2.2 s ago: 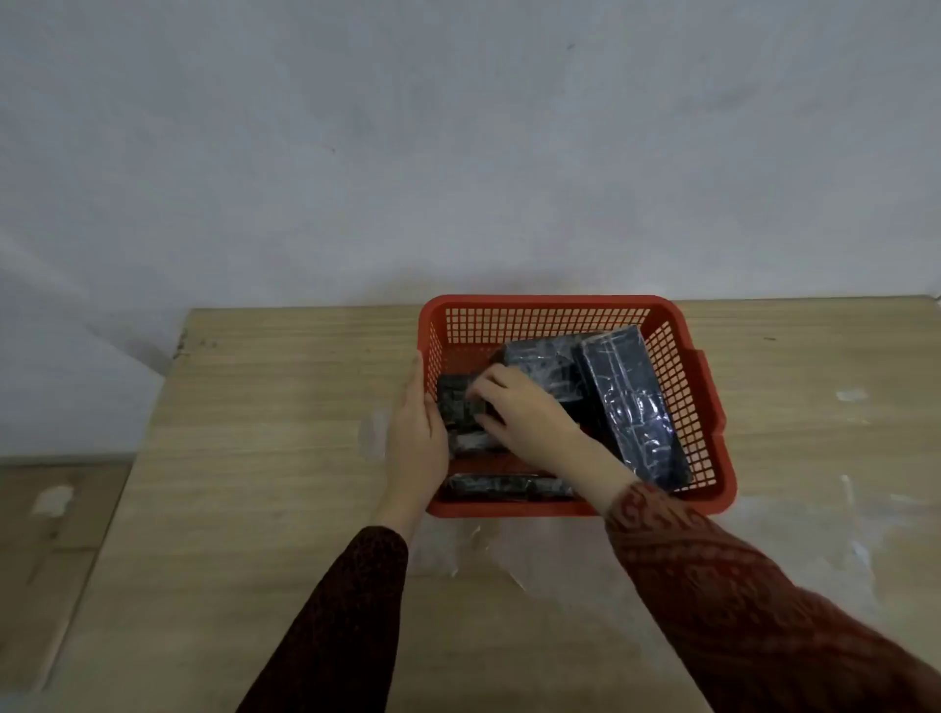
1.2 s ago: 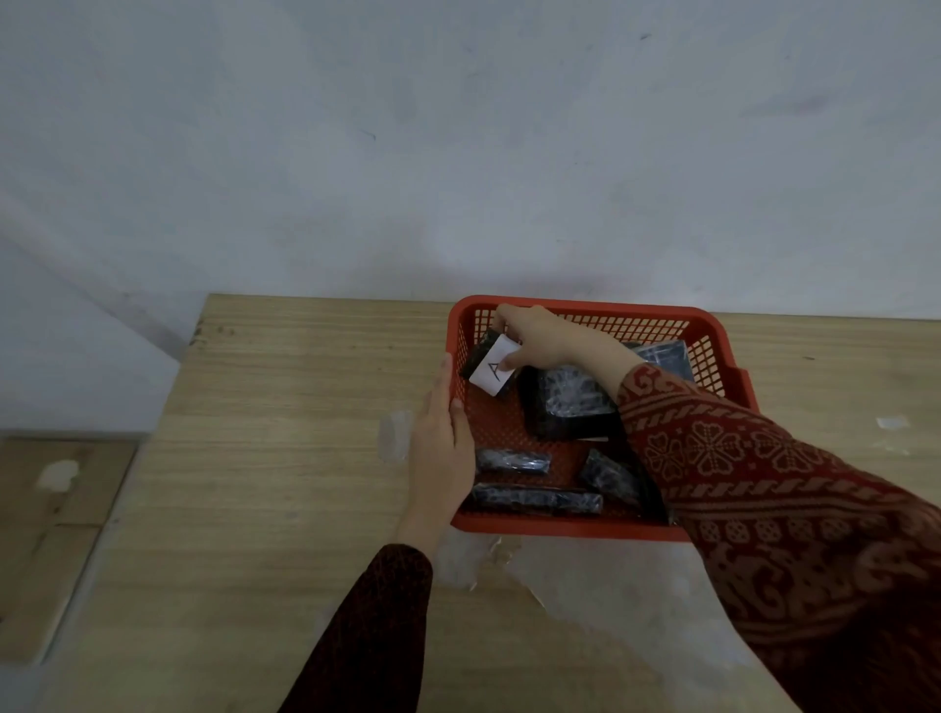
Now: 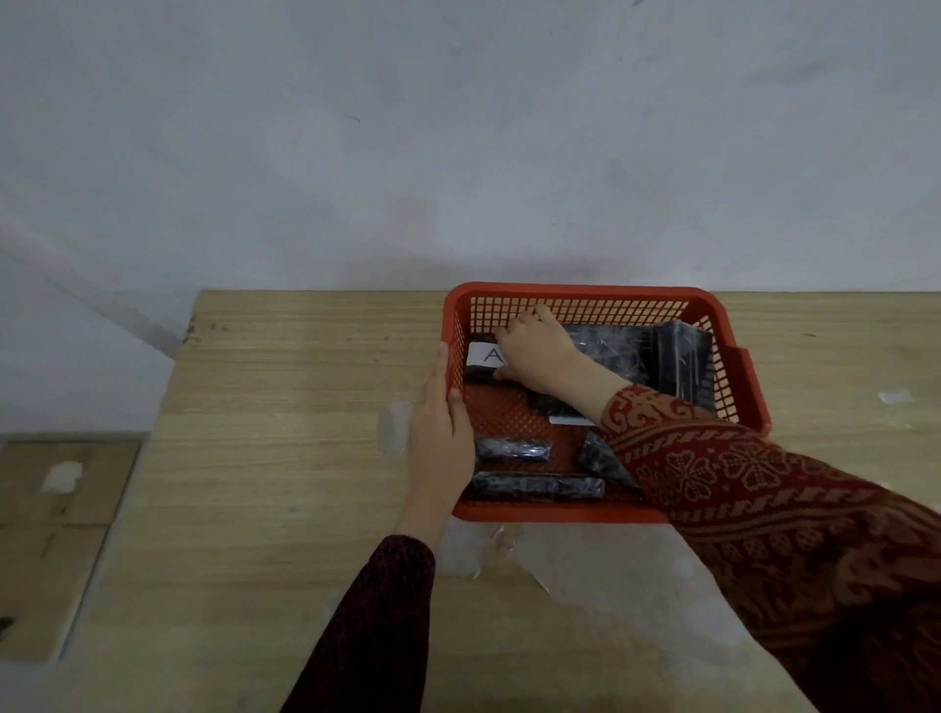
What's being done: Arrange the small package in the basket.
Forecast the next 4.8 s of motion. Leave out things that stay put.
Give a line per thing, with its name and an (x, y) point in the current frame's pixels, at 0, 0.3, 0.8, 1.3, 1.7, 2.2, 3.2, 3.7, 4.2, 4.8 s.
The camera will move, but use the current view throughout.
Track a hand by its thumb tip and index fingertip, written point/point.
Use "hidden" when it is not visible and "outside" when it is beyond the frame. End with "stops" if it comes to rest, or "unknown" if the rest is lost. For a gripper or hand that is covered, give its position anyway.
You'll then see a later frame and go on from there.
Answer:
small slim black package labelled A: (512, 448) (512, 448) (503, 451) (491, 392) (480, 390) (495, 389) stops
small rectangular black package with wide A label: (600, 457) (600, 457) (600, 457) (600, 457) hidden hidden (531, 443) (499, 424) (511, 426) (511, 426)
large long flat black package: (682, 375) (682, 375) (682, 375) (682, 375) (682, 375) (682, 375) (682, 375) (682, 375) (682, 375) (843, 451)
left hand: (455, 389)/(441, 344) (454, 389)/(440, 345) (456, 389)/(442, 344) (454, 389)/(440, 343) (453, 389)/(440, 345) (447, 388)/(446, 356) (492, 482)/(489, 492) (492, 482)/(488, 495) (510, 488)/(501, 503) (582, 522)/(566, 521)
right hand: (497, 370)/(514, 338) (496, 412)/(485, 387) (513, 469)/(515, 433) (489, 397)/(486, 372) (501, 385)/(494, 370) (565, 453)/(557, 429) (513, 439)/(509, 404) (521, 434)/(496, 408) (604, 429)/(613, 380) (774, 432)/(831, 377)

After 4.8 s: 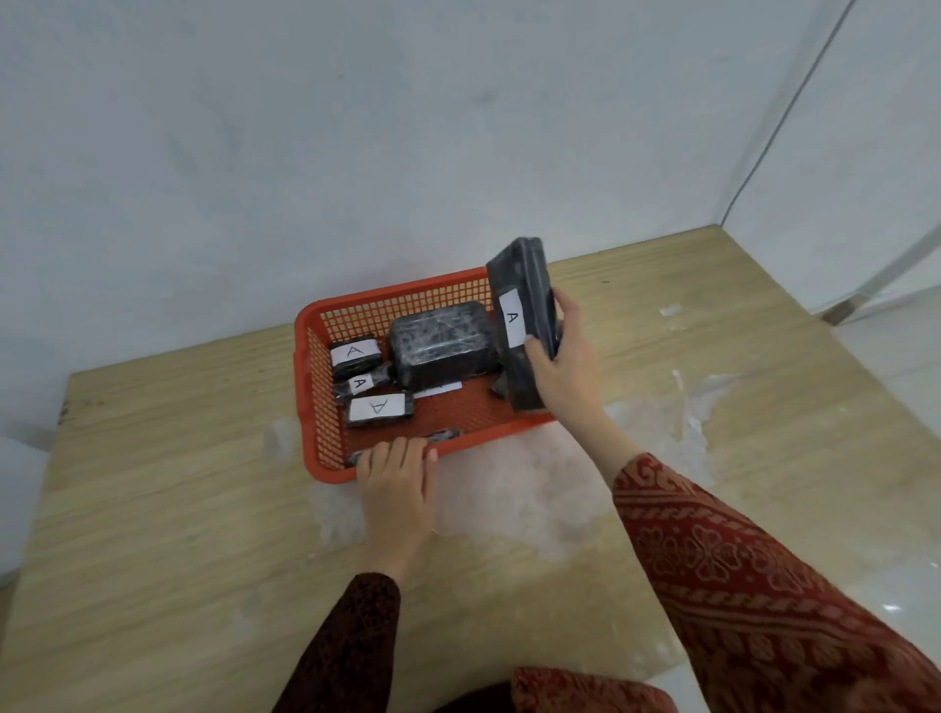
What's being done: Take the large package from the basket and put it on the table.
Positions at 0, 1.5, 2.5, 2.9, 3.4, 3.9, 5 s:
tiny black package labelled A: (500, 387) (500, 387) (500, 387) (500, 387) (498, 380) (496, 374) (366, 440)
large long flat black package: (523, 322) (615, 420) stops
left hand: (425, 451)/(421, 459) (346, 426)/(349, 406) (320, 406)/(290, 371) (327, 409)/(296, 373) (391, 447)/(393, 448) (390, 445)/(392, 455) (363, 459)/(366, 472)
right hand: (533, 339)/(553, 290) (431, 445)/(423, 445) (408, 445)/(412, 445) (411, 446)/(410, 440) (478, 397)/(469, 377) (492, 375)/(493, 366) (373, 423)/(376, 419)

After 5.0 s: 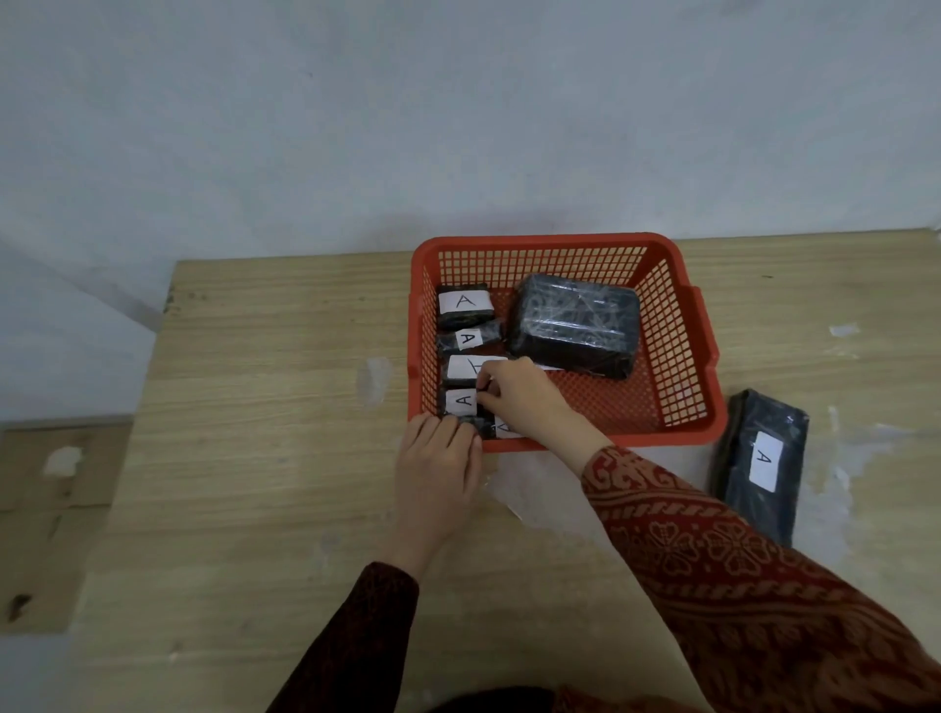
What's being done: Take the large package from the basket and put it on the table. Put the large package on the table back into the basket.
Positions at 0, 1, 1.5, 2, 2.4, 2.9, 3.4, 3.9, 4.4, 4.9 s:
tiny black package labelled A: (462, 401) (443, 398) stops
large thick black wrapped box: (575, 323) (609, 298) (590, 326) (583, 303) (587, 297) (606, 303) (611, 297) stops
large long flat black package: (763, 463) (763, 463) (763, 463) (763, 463) (763, 463) (763, 463) (766, 484) (803, 468) (648, 337) (589, 379)
left hand: (472, 438)/(470, 449) (567, 289)/(541, 271) (556, 318)/(532, 305) (553, 309)/(509, 268) (589, 344)/(565, 275) (686, 340)/(675, 288) (776, 467)/(797, 405) (848, 433)/(867, 371) (615, 316)/(569, 294) (564, 399)/(522, 366)
right hand: (480, 393)/(483, 388) (640, 368)/(675, 277) (640, 295)/(642, 280) (603, 342)/(667, 264) (619, 325)/(640, 283) (728, 415)/(743, 372) (751, 539)/(780, 558) (807, 518)/(812, 509) (695, 355)/(716, 321) (637, 414)/(630, 336)

